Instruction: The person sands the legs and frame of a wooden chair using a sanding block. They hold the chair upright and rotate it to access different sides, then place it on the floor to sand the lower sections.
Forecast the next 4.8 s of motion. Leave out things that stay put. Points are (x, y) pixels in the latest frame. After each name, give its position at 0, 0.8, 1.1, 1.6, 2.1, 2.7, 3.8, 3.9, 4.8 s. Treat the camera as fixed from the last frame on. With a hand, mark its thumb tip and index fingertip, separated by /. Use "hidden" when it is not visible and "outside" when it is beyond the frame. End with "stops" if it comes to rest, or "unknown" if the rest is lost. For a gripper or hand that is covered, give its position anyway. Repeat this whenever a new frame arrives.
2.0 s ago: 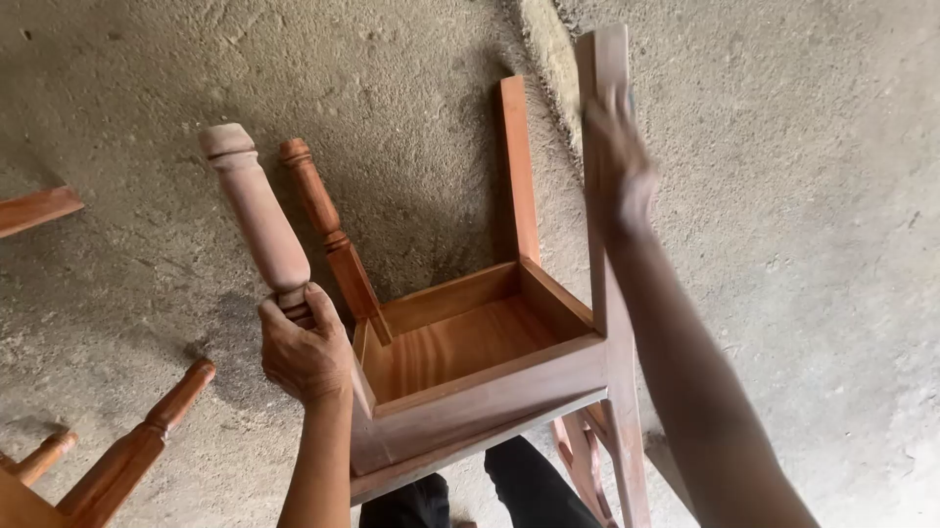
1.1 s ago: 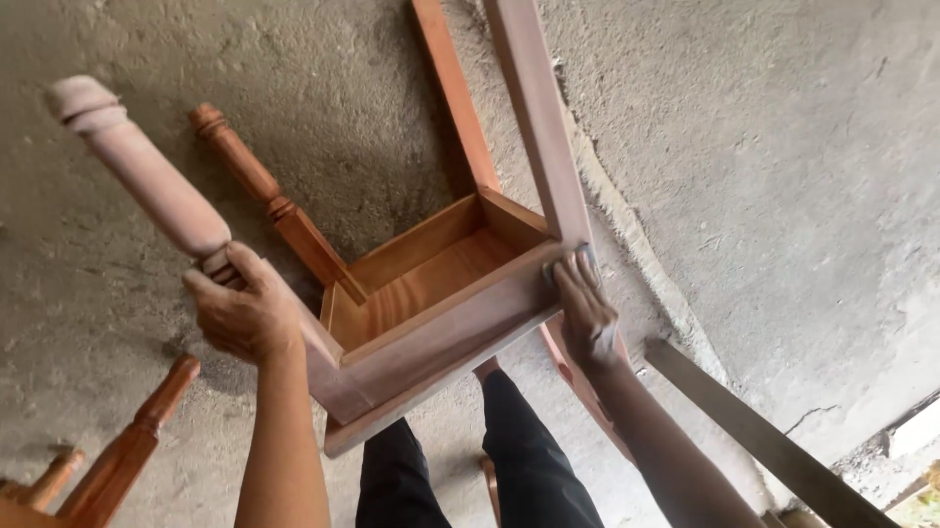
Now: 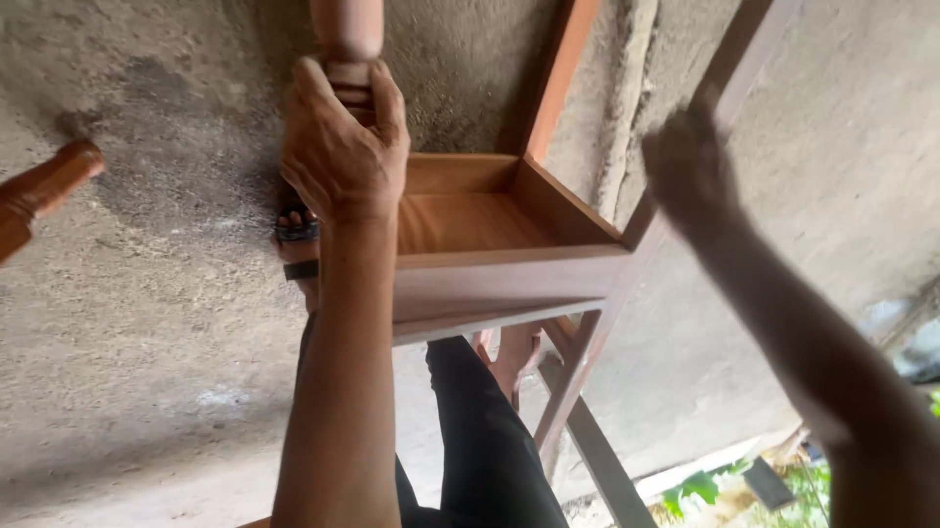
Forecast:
wooden chair with turned front legs: (470, 264) (468, 254) (463, 254) (461, 251) (459, 249) (485, 261) (498, 254) (497, 252) (518, 227)
sanding block: (679, 135) (700, 92) (660, 179) (734, 43) (635, 230) (722, 92) (551, 247) (474, 252) (437, 251)
right hand: (657, 154)/(659, 170) (666, 118)/(664, 119) (671, 158)/(639, 157) (694, 55)/(678, 52) (624, 223)/(604, 225) (694, 127)/(680, 105) (553, 254)/(532, 240) (496, 248)/(471, 238) (448, 243)/(418, 241)

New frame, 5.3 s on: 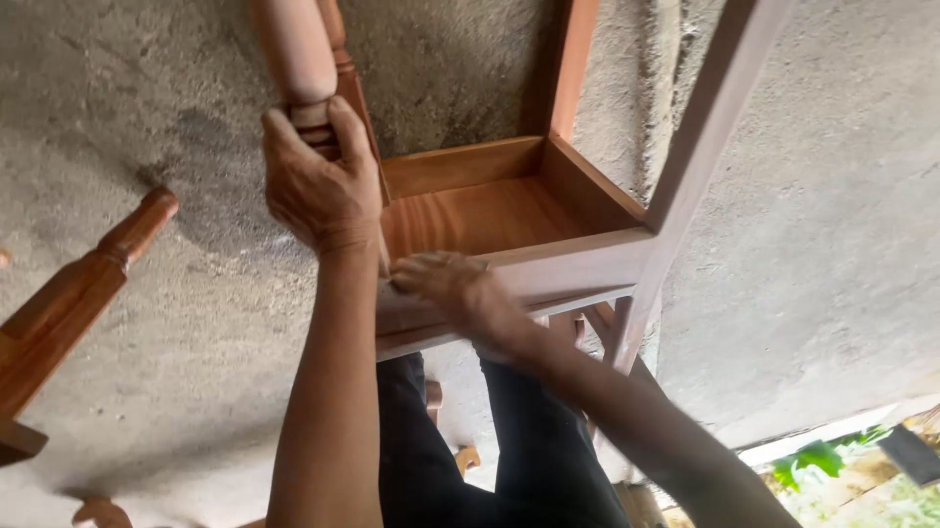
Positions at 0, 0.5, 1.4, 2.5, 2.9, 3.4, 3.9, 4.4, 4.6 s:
wooden chair with turned front legs: (507, 249) (524, 257) (523, 262) (528, 249) (546, 245) (546, 236) (534, 247) (524, 244) (521, 243)
sanding block: (419, 276) (485, 284) (392, 313) (482, 312) (362, 109) (380, 159) (311, 9) outside (310, 45)
left hand: (333, 99)/(296, 115) (348, 106)/(307, 114) (350, 109)/(312, 115) (270, 111)/(313, 113) (271, 106)/(299, 109) (282, 94)/(297, 108) (271, 103)/(329, 139) (276, 110)/(326, 135) (279, 116)/(321, 147)
right hand: (447, 278)/(412, 277) (484, 304)/(466, 293) (418, 368)/(377, 342) (487, 332)/(452, 329) (379, 156)/(369, 123) (387, 165)/(376, 131) (325, 55)/(321, 5) (294, 7)/outside (315, 68)/(306, 11)

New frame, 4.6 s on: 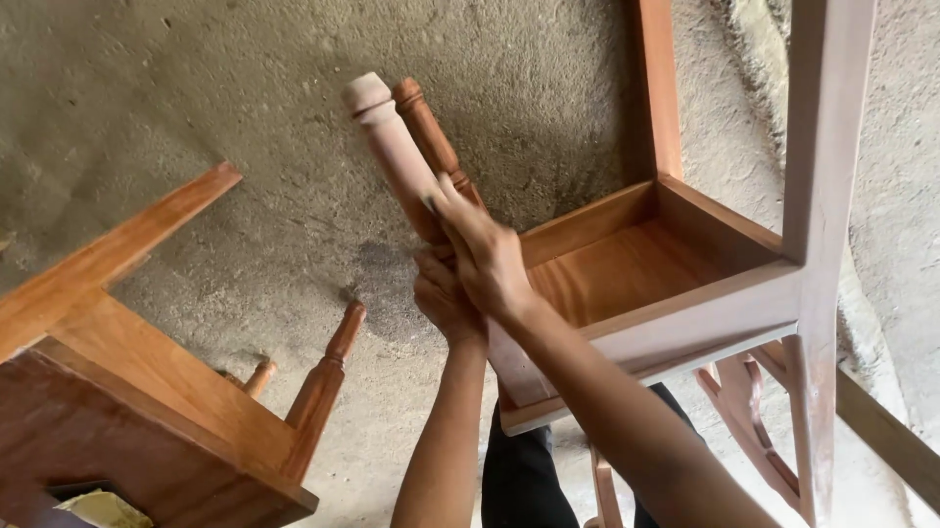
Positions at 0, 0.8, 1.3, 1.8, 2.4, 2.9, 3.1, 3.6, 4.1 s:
wooden chair with turned front legs: (643, 305) (640, 305) (608, 353) (573, 356) (559, 362) (564, 364) (548, 360) (566, 364) (552, 385)
sanding block: (438, 204) (424, 220) (399, 194) (349, 172) (397, 274) (433, 317) (448, 346) (528, 367) (504, 368)
left hand: (425, 248)/(456, 259) (426, 246)/(460, 248) (506, 321)/(472, 315) (495, 315)/(469, 325) (493, 318)/(465, 325) (504, 308)/(474, 317) (506, 315)/(467, 315) (476, 418)/(501, 385) (480, 432)/(501, 399)
right hand: (444, 217)/(433, 184) (435, 230)/(420, 203) (424, 206)/(376, 213) (402, 228)/(371, 243) (408, 292)/(400, 296) (447, 329)/(425, 337) (467, 375)/(439, 369) (512, 339)/(499, 333) (499, 361)/(498, 362)

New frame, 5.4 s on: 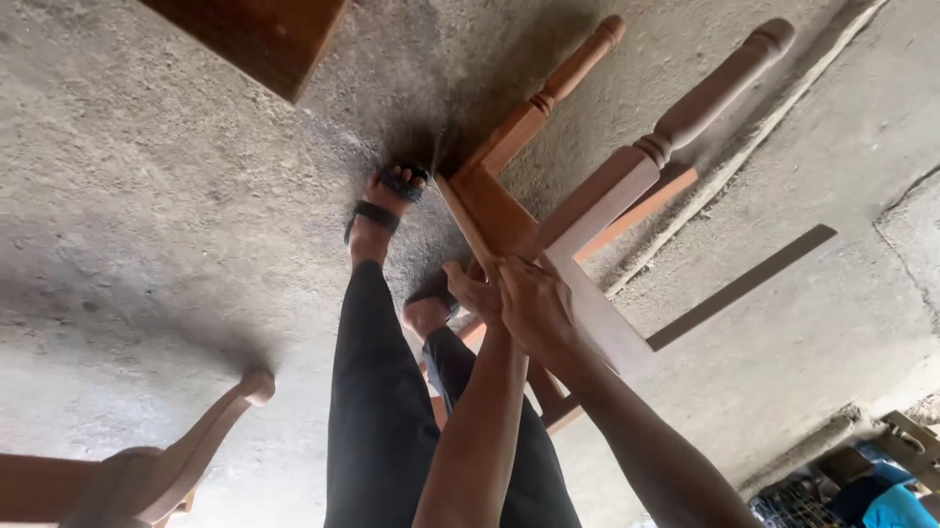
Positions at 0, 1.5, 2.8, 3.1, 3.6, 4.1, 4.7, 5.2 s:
wooden chair with turned front legs: (558, 279) (566, 276) (560, 274) (551, 284) (549, 281) (552, 276) (573, 279) (599, 278)
sanding block: (517, 274) (530, 284) (575, 309) (515, 304) (498, 276) (513, 280) (555, 262) (555, 263)
left hand: (449, 263)/(474, 257) (464, 253)/(482, 256) (480, 223)/(489, 231) (472, 237)/(482, 241) (466, 242)/(470, 241) (477, 230)/(483, 235) (483, 255)/(496, 246) (512, 240)/(508, 229)
right hand: (496, 270)/(496, 269) (529, 291)/(522, 264) (548, 323)/(545, 304) (500, 340)/(488, 306) (487, 302)/(479, 282) (494, 291)/(493, 273) (544, 280)/(546, 256) (583, 245)/(574, 225)

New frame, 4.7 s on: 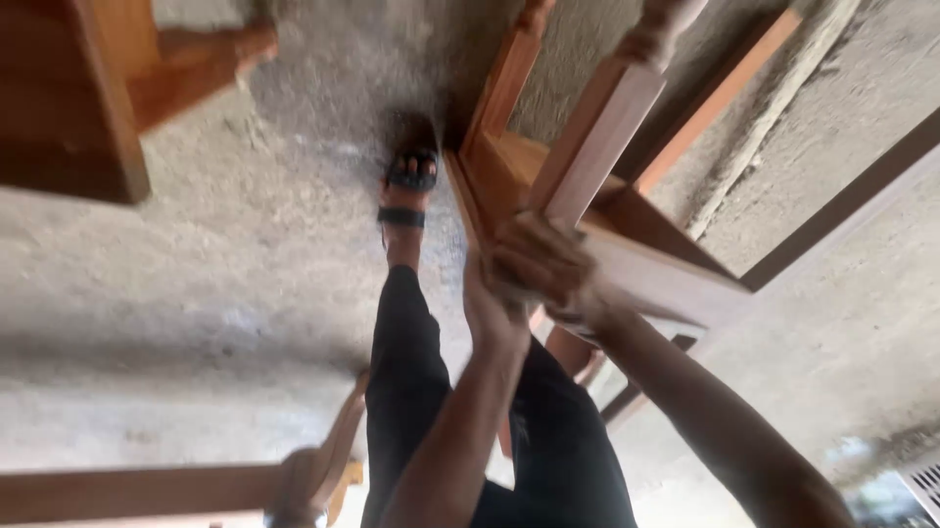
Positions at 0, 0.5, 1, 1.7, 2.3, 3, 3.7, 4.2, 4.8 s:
wooden chair with turned front legs: (595, 242) (617, 240) (581, 231) (577, 252) (576, 265) (584, 250) (562, 249) (497, 253) (509, 227)
sanding block: (532, 246) (559, 234) (572, 171) (530, 225) (505, 269) (544, 266) (490, 252) (528, 238) (474, 237)
left hand: (474, 246)/(494, 227) (486, 227)/(488, 210) (472, 244)/(490, 237) (456, 232)/(470, 228) (456, 232)/(472, 220) (489, 245)/(486, 234) (445, 254)/(443, 234) (483, 265)/(481, 261) (463, 246)/(495, 233)
right hand: (522, 273)/(517, 242) (595, 199)/(569, 180) (574, 188)/(540, 182) (518, 254)/(505, 253) (490, 271)/(483, 264) (535, 280)/(515, 266) (544, 198)/(529, 179) (517, 260)/(517, 243) (467, 227)/(471, 213)

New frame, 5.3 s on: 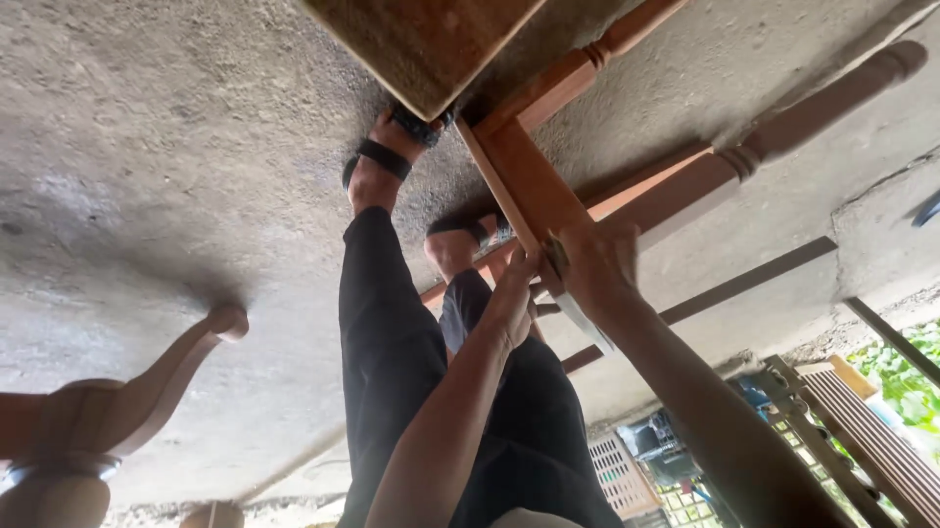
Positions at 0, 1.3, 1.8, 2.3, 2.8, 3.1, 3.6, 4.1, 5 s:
wooden chair with turned front legs: (561, 238) (572, 251) (581, 256) (591, 240) (587, 237) (573, 227) (576, 212) (578, 213) (589, 224)
sanding block: (558, 255) (667, 177) (689, 182) (598, 241) (590, 232) (586, 242) (572, 219) (575, 227) (611, 138)
left hand: (535, 247)/(540, 233) (533, 242)/(517, 226) (532, 245)/(521, 226) (600, 292)/(544, 221) (598, 289)/(556, 221) (602, 287)/(543, 209) (602, 291)/(552, 210) (602, 292)/(539, 211) (611, 290)/(547, 210)
right hand: (543, 247)/(556, 236) (659, 177)/(669, 188) (690, 178)/(682, 183) (643, 224)/(628, 218) (592, 233)/(611, 215) (582, 230)/(594, 223) (564, 224)/(584, 226) (573, 225)/(581, 230) (594, 162)/(596, 152)

